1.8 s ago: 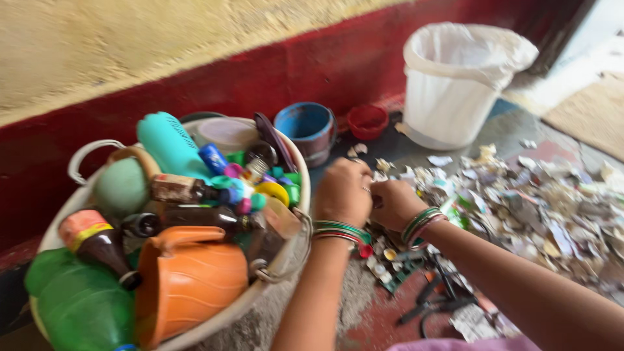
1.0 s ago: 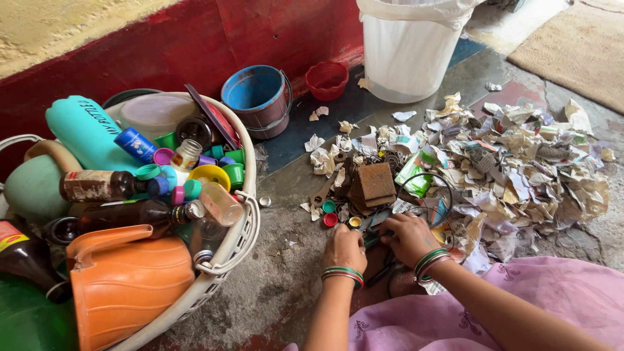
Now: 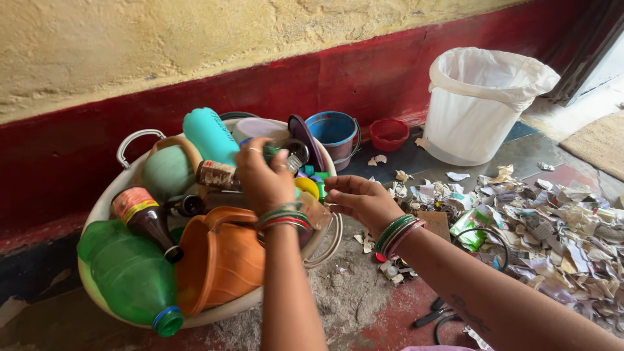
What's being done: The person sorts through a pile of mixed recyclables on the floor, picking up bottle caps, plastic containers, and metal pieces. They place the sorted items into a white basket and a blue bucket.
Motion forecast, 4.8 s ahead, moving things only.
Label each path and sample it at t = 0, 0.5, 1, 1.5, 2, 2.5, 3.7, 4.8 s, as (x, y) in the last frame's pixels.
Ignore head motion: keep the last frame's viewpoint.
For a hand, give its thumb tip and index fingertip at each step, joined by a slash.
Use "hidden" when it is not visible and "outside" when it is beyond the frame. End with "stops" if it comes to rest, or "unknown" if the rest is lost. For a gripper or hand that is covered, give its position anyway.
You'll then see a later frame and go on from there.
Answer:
dark green ridged plastic piece: (271, 153) (264, 169) stops
thin black wire loop: (483, 249) (483, 249) (483, 249) (483, 249) (497, 243) (515, 230) (192, 158) (194, 146)
thick black cable loop with strap: (444, 320) (444, 320) (444, 320) (444, 320) (444, 320) (444, 320) (444, 320) (453, 307)
left hand: (284, 152)/(266, 140) (354, 150)/(343, 132) (457, 265)/(454, 260) (470, 281)/(449, 270) (467, 252)/(468, 259) (484, 238)/(481, 244) (219, 142)/(181, 156) (452, 307)/(442, 290)
right hand: (334, 193)/(327, 183) (400, 196)/(393, 189) (481, 252)/(472, 246) (492, 257)/(486, 249) (520, 235)/(520, 228) (541, 219)/(515, 212) (329, 152)/(323, 145) (466, 308)/(454, 291)

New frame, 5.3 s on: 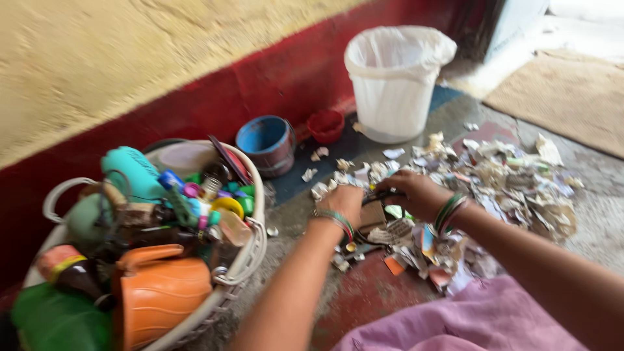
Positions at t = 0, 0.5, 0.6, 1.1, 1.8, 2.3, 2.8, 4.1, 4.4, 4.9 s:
thick black cable loop with strap: (375, 210) (372, 225) (356, 209) (168, 184) (134, 214) stops
left hand: (352, 213)/(358, 204) (361, 220)/(345, 209) (344, 197)/(339, 192) (127, 171)/(130, 162) (194, 168)/(187, 163) (328, 234)/(327, 226) (328, 213)/(323, 208) (241, 175)/(243, 173) (308, 232)/(309, 228) (315, 252)/(308, 238)
right hand: (386, 205)/(378, 192) (369, 201)/(364, 197) (346, 184)/(340, 180) (157, 163)/(153, 154) (251, 168)/(246, 169) (343, 231)/(339, 227) (330, 217)/(327, 206) (291, 206)/(288, 200) (326, 238)/(323, 232) (325, 251)/(320, 242)

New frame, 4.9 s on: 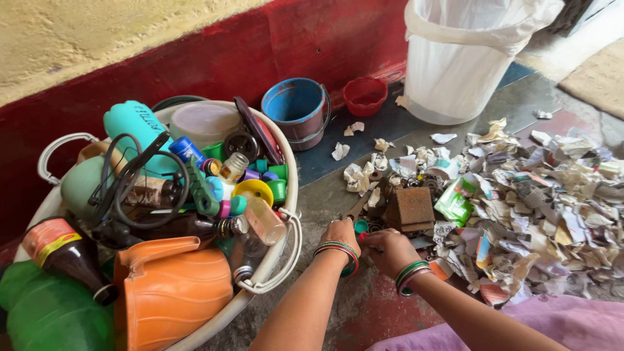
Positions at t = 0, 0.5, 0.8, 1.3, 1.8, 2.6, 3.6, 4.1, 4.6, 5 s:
red bottle cap: (363, 238) (394, 229) (387, 209) (241, 153) (222, 159) stops
small white bottle cap: hidden hidden hidden hidden hidden (369, 253) hidden hidden (351, 199) (279, 144)
left hand: (356, 249)/(348, 231) (397, 240)/(393, 227) (384, 222)/(384, 203) (224, 162)/(226, 147) (279, 173)/(283, 170) (367, 278)/(358, 258) (349, 257)/(349, 243) (347, 256)/(342, 242) (358, 197)/(352, 192) (292, 149)/(283, 136)
right hand: (368, 250)/(362, 239) (408, 226)/(408, 223) (396, 203)/(387, 200) (278, 174)/(269, 158) (307, 175)/(298, 170) (382, 268)/(375, 258) (398, 256)/(395, 250) (362, 256)/(353, 250) (356, 206)/(363, 183) (325, 190)/(333, 166)

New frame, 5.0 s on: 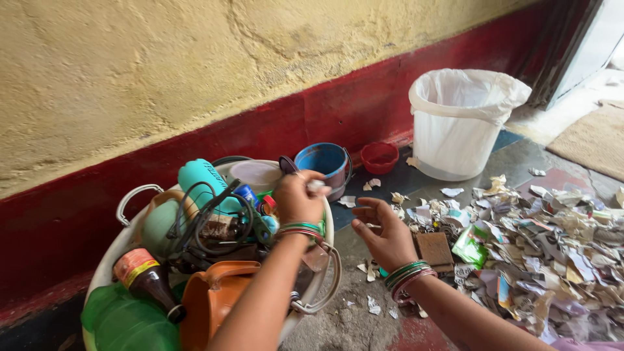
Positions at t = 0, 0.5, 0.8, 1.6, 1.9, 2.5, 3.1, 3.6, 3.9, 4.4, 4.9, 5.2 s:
teal bottle cap: (380, 268) (380, 268) (380, 268) (380, 268) (380, 268) (382, 265) (353, 230) (321, 246) (301, 256) (266, 273) stops
small white bottle cap: (315, 186) hidden hidden (264, 210) stops
left hand: (326, 190)/(319, 179) (275, 211)/(275, 202) (301, 199)/(302, 191) (388, 291)/(373, 260) (375, 306)/(359, 280) (385, 273)/(381, 256) (360, 236)/(353, 210) (280, 251)/(283, 247) (324, 248)/(325, 250) (346, 322)/(334, 280) (344, 302)/(313, 254) (341, 306)/(314, 274)
right hand: (354, 222)/(359, 203) (311, 243)/(308, 224) (317, 238)/(314, 223) (402, 270)/(401, 252) (397, 278)/(388, 261) (394, 270)/(386, 265) (374, 237)/(368, 231) (330, 251)/(328, 236) (368, 238)/(360, 232) (363, 290)/(357, 267) (328, 270)/(314, 247) (327, 278)/(312, 259)

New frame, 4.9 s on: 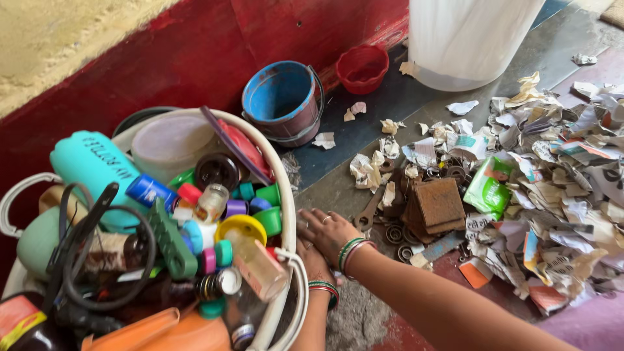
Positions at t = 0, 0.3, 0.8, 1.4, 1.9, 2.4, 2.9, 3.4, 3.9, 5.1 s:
white plastic basket: (151, 249) (151, 249) (151, 249) (151, 249) (151, 249) (151, 249) (151, 249) (149, 241) (151, 236) (170, 242)
left hand: (344, 278)/(298, 226) (341, 279)/(304, 246) (371, 289)/(360, 251) (384, 257)/(376, 220) (212, 242)/(189, 227) (245, 236)/(215, 211) (374, 260)/(369, 243) (305, 246)/(303, 214) (280, 272)/(290, 235) (370, 167)/(349, 142)
right hand: (318, 248)/(295, 222) (319, 254)/(298, 233) (397, 302)/(374, 270) (440, 236)/(427, 221) (258, 298)/(249, 248) (295, 260)/(288, 216) (423, 236)/(420, 210) (385, 271)/(378, 246) (410, 262)/(401, 231) (386, 127)/(378, 97)

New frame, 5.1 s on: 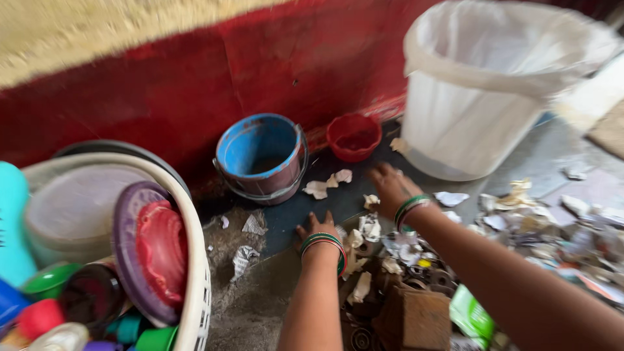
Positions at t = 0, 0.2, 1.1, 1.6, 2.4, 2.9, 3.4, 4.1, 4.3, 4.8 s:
small red plastic bowl: (353, 137) (353, 137) (341, 205) (205, 147) (51, 268) (30, 286) (30, 286) (30, 286) (30, 286) hidden
crumpled white paper scrap: (305, 231) (305, 231) (305, 231) (305, 231) (305, 231) (305, 231) (328, 243) hidden hidden hidden
left hand: (345, 247)/(327, 211) (344, 234)/(328, 211) (346, 260)/(318, 237) (288, 214)/(233, 196) (259, 257)/(211, 233) (300, 256)/(286, 241) (306, 244)/(287, 226) (519, 340)/(549, 337) (382, 238)/(378, 234) (349, 231)/(352, 224)
right hand: (370, 207)/(366, 173) (375, 204)/(356, 168) (337, 201)/(328, 196) (224, 112)/(210, 76) outside (321, 208)/(316, 178) (333, 251)/(313, 237) outside/(507, 294) (493, 269)/(474, 243) (375, 231)/(370, 223)

